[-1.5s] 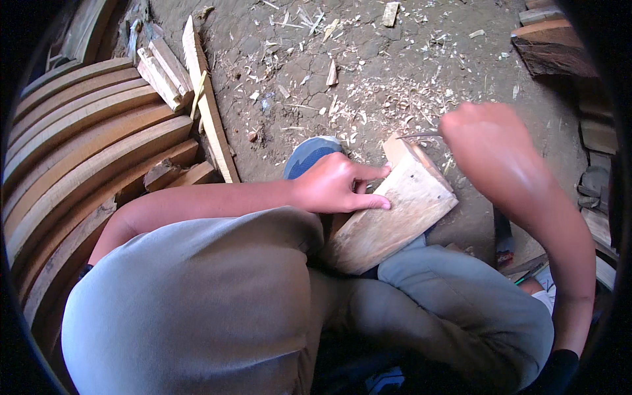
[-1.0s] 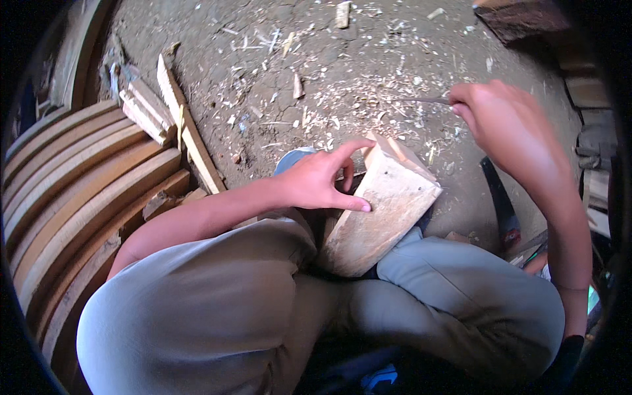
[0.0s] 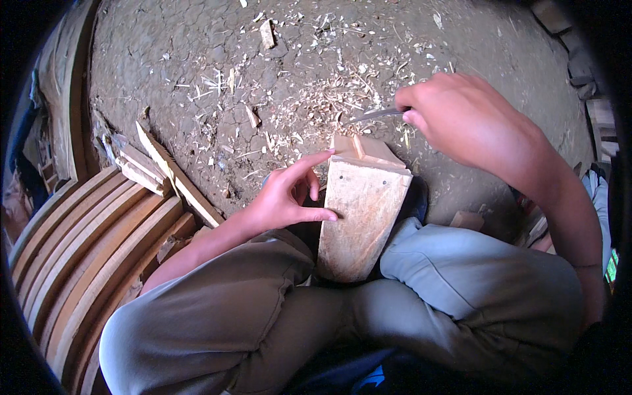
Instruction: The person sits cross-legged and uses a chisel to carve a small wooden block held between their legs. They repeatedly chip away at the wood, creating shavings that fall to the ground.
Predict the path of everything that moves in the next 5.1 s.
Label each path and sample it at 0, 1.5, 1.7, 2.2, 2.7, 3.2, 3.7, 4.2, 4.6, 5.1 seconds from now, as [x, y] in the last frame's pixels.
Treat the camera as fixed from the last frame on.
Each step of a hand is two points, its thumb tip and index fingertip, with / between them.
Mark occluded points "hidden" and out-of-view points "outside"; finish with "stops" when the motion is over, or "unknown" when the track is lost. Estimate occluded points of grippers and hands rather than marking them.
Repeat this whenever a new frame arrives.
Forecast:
thin metal carving knife: [390, 112] [395, 115] [395, 109] [397, 114] [397, 116] [390, 117] [388, 119] [386, 122] [371, 119] [347, 127]
left hand: [333, 218]/[332, 151] [333, 209]/[330, 147] [333, 209]/[328, 141] [334, 210]/[329, 144] [335, 210]/[333, 149] [333, 208]/[330, 155] [339, 209]/[332, 146] [341, 208]/[337, 156] [339, 220]/[339, 175] [340, 218]/[341, 180]
right hand: [415, 113]/[413, 106] [418, 113]/[411, 107] [419, 109]/[413, 103] [421, 114]/[419, 109] [422, 116]/[419, 110] [417, 117]/[411, 110] [417, 122]/[412, 115] [413, 123]/[410, 115] [403, 107]/[398, 106] [370, 102]/[372, 101]

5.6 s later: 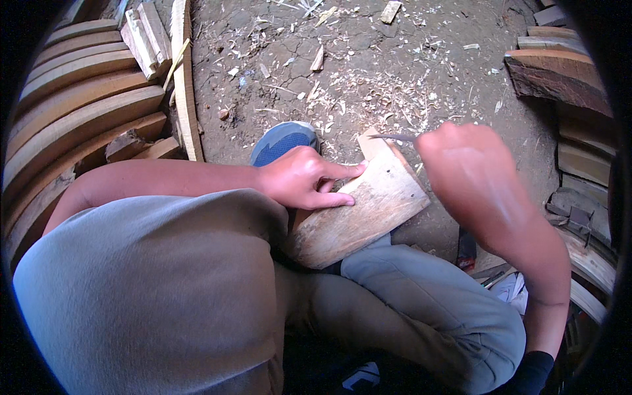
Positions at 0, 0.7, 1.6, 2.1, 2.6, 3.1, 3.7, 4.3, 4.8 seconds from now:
thin metal carving knife: [408, 138] [426, 137] [422, 139] [430, 137] [420, 140] stops
right hand: [440, 169]/[439, 153] [463, 161]/[455, 131] [467, 176]/[454, 140] [479, 184]/[467, 147] [465, 178]/[457, 156] [464, 177]/[456, 155] [462, 176]/[453, 157] [462, 175]/[453, 160] [460, 176]/[450, 163]

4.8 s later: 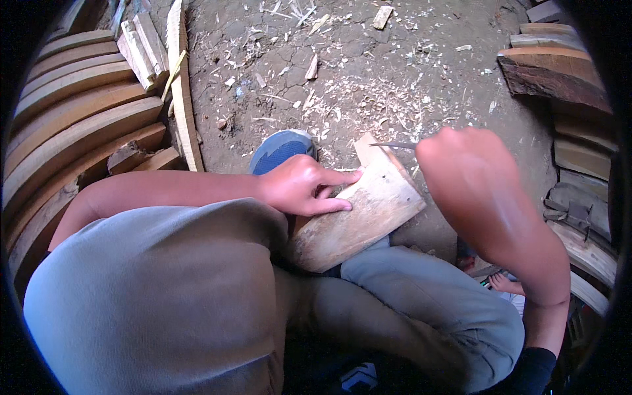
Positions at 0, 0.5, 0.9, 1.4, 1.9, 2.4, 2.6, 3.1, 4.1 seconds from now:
thin metal carving knife: [409, 145] [407, 147] [407, 150] [411, 148] [446, 141] [405, 147] [410, 146] [429, 140] [407, 152]
left hand: [342, 210]/[361, 177] [342, 212]/[361, 179] [341, 211]/[360, 177] [341, 212]/[362, 179] [344, 212]/[364, 154] [342, 211]/[366, 163] [341, 211]/[368, 163] [343, 215]/[370, 145] [328, 209]/[349, 152]
right hand: [452, 182]/[441, 170] [446, 179]/[434, 171] [443, 177]/[431, 171] [434, 164]/[428, 164] [474, 158]/[468, 156] [432, 164]/[431, 167] [434, 159]/[431, 158] [451, 160]/[448, 157] [427, 164]/[423, 165]

